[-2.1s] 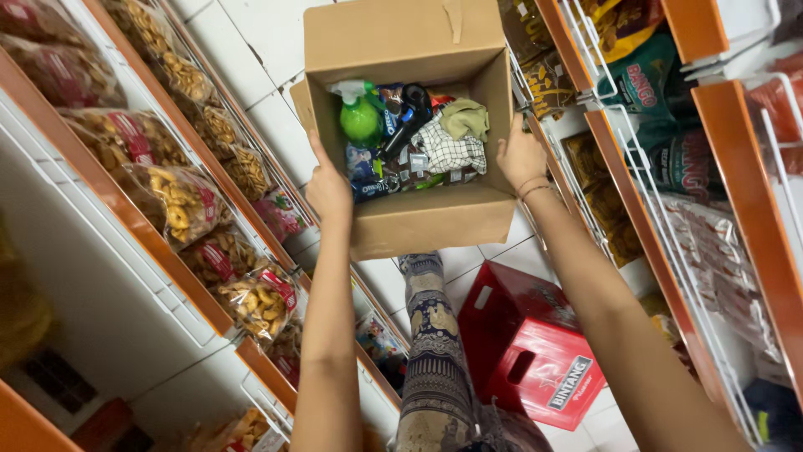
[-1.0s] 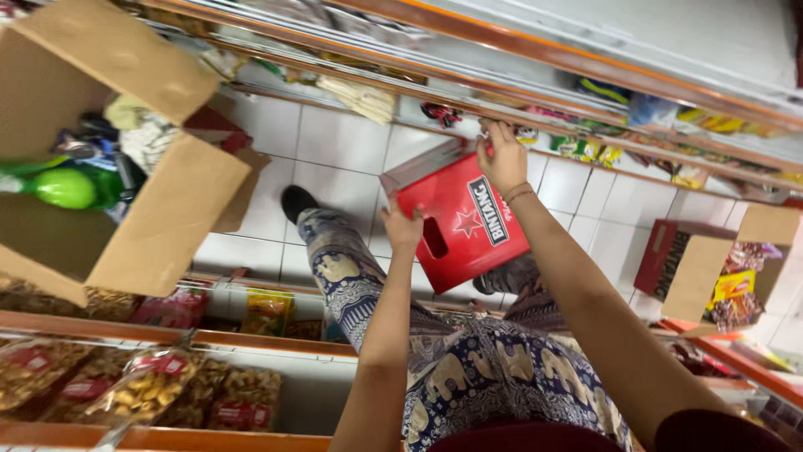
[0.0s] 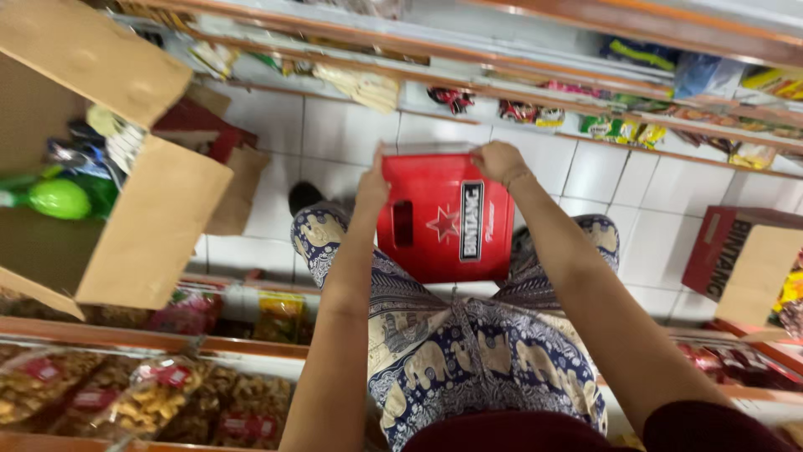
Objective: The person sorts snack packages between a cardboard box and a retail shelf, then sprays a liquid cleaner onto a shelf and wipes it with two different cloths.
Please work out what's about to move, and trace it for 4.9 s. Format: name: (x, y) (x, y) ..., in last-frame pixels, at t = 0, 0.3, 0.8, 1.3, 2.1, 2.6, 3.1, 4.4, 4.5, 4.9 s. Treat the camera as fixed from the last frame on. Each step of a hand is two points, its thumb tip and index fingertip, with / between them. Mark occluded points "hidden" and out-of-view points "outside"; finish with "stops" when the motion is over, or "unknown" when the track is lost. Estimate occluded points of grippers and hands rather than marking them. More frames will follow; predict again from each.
large open cardboard box: (82, 169) (82, 169) (82, 169) (82, 169) (106, 179) (155, 176) (227, 139) (121, 209) (111, 214) (94, 207)
red Bintang plastic crate: (445, 216) (447, 229) (298, 278) stops
red-sided cardboard box: (220, 151) (220, 151) (220, 151) (231, 184) (240, 212) (259, 215) (331, 188) (286, 219) (277, 218) (260, 224)
left hand: (388, 182)/(380, 141) (393, 181)/(396, 178) (344, 141)/(340, 110) (147, 211)/(102, 178) (229, 254)/(213, 266) (215, 263)/(222, 258) (285, 233)/(289, 229) (257, 256)/(259, 253) (249, 254)/(252, 254) (270, 239)/(272, 250)
right hand: (470, 159)/(467, 152) (470, 186)/(473, 187) (420, 112)/(407, 88) (227, 145)/(179, 133) (161, 169)/(135, 173) (189, 182)/(178, 178) (296, 202)/(273, 200) (209, 236)/(186, 240) (190, 236)/(171, 239) (188, 228)/(165, 233)

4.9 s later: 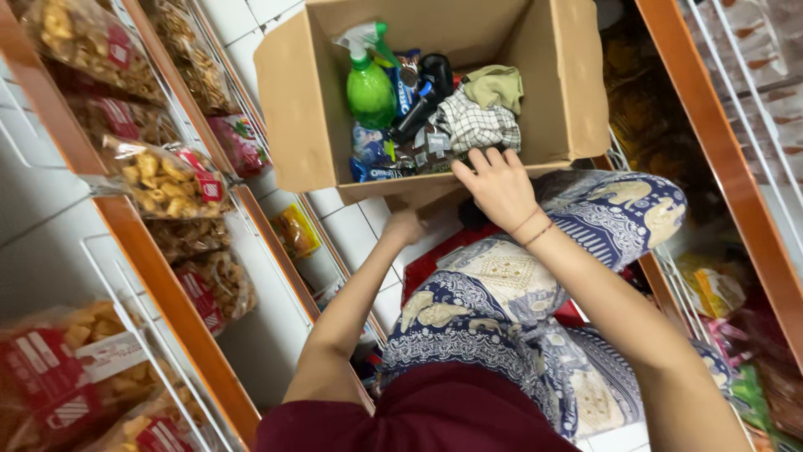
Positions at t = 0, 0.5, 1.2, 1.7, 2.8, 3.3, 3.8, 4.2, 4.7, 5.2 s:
large open cardboard box: (435, 94) (451, 120) (516, 124) stops
red-sided cardboard box: (424, 201) hidden hidden hidden hidden hidden hidden hidden (736, 288) (736, 288)
green spray bottle: (369, 88) (365, 65) (525, 116) (693, 212) (746, 121) (764, 138) (781, 295) outside outside outside
left hand: (430, 222)/(416, 227) (392, 77)/(394, 27) (562, 133)/(547, 120) outside outside outside outside outside outside outside
right hand: (473, 179)/(458, 164) (447, 194)/(449, 175) (485, 145)/(518, 96) (645, 215)/(741, 154) (633, 174)/(742, 101) (634, 185)/(741, 130) (667, 284)/(756, 272) (707, 361)/(786, 363) outside outside

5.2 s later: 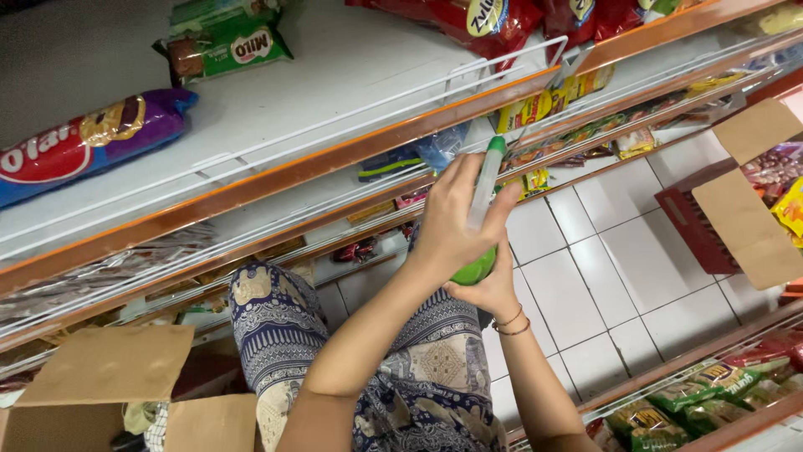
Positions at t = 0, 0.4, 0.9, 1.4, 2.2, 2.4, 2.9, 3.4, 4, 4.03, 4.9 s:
green spray bottle: (474, 244) (418, 243) (335, 266) (285, 297) (68, 431) outside (167, 432) (180, 432) outside stops
light green cloth: (138, 416) (138, 416) (138, 416) (138, 416) (149, 378) (151, 369) (157, 347) (170, 370) (104, 419) (102, 418) (271, 291)
left hand: (515, 188)/(492, 166) (426, 185)/(408, 161) (288, 223)/(277, 214) (205, 269)/(194, 262) outside outside outside outside outside outside (205, 267)/(225, 259)
right hand: (446, 283)/(482, 215) (402, 290)/(425, 211) (339, 318)/(332, 236) (297, 348)/(276, 269) outside outside (179, 374)/(142, 380) (174, 386)/(177, 370) (95, 385)/(70, 393) (98, 383)/(71, 389) (344, 280)/(327, 259)

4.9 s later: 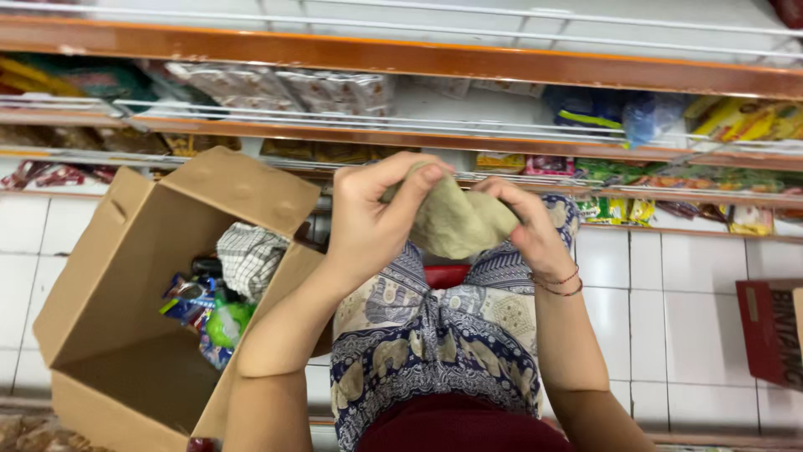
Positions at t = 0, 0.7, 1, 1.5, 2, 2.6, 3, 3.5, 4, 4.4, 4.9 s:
light green cloth: (454, 216) (491, 235) (491, 222) (421, 87) (626, 100) (450, 82) (705, 96) (525, 82) (775, 97) (637, 110) (641, 92)
left hand: (437, 165)/(448, 166) (493, 175)/(487, 124) (493, 211)/(496, 167) (474, 104)/(471, 62) (628, 107)/(699, 95) (491, 102)/(528, 78) (710, 115)/(797, 95) (558, 98)/(598, 65) (784, 114)/outside (639, 128)/(707, 99) (653, 110)/(717, 85)
right hand: (504, 238)/(482, 211) (548, 201)/(515, 185) (532, 203)/(503, 198) (723, 127)/(745, 110) (711, 165)/(735, 149) (702, 162)/(723, 145) (724, 187)/(746, 173) (727, 182)/(750, 165) (728, 188)/(747, 174) (722, 190)/(741, 177) (729, 197)/(745, 185)

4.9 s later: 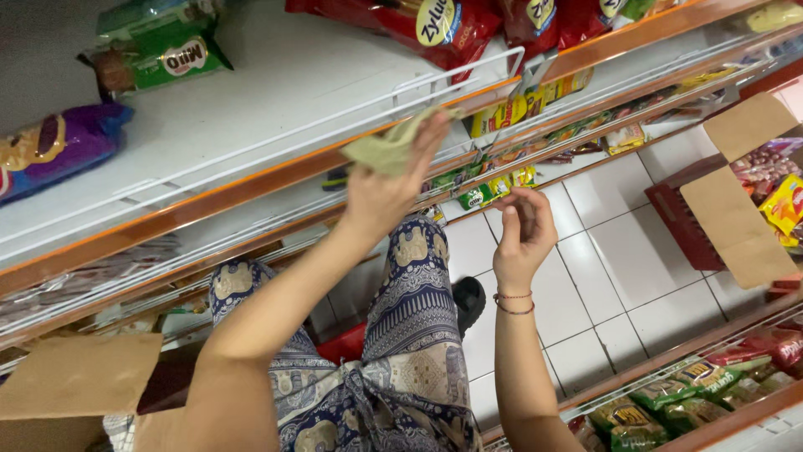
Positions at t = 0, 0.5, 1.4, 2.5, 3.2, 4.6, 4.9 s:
light green cloth: (394, 144) (364, 161) (458, 135) (251, 210) (162, 249) (413, 171) (366, 162)
left hand: (407, 161)/(437, 125) (366, 186)/(396, 148) (484, 157)/(489, 111) (283, 205)/(275, 186) (209, 241)/(184, 230) (430, 190)/(453, 171) (379, 171)/(400, 142)
right hand: (509, 206)/(514, 191) (499, 198)/(504, 185) (528, 150)/(538, 122) (451, 174)/(454, 158) (422, 181)/(426, 169) (526, 174)/(538, 161) (525, 173)/(535, 156)

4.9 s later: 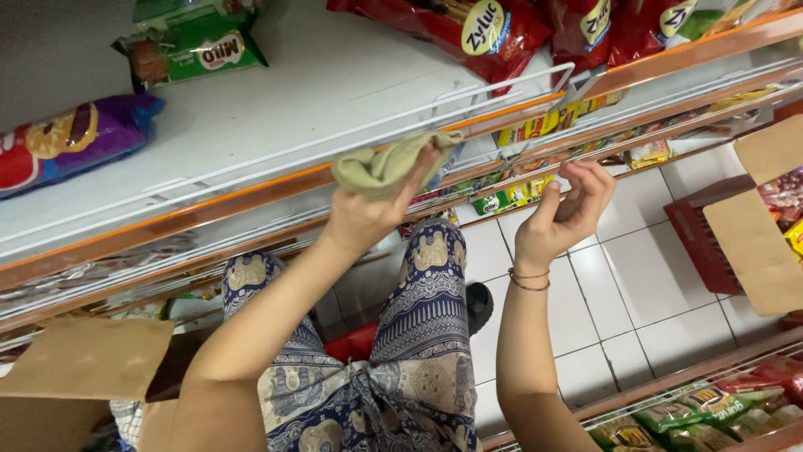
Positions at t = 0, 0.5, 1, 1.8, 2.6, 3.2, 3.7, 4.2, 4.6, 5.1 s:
light green cloth: (393, 164) (548, 104) (351, 181) (470, 147) (595, 99) (353, 245) (368, 176) (390, 177) (235, 225) (279, 218)
left hand: (405, 174)/(430, 147) (535, 150)/(556, 114) (381, 192)/(374, 162) (503, 157)/(494, 118) (619, 146)/(623, 93) (391, 252)/(373, 244) (369, 199)/(376, 167) (404, 202)/(402, 160) (256, 231)/(246, 205) (309, 239)/(290, 206)
right hand: (555, 184)/(568, 167) (578, 189)/(591, 174) (528, 125)/(547, 99) (560, 139)/(573, 120) (626, 169)/(647, 151) (514, 173)/(522, 161) (429, 170)/(429, 131) (422, 174)/(435, 156) (439, 181)/(432, 158) (332, 222)/(325, 194)

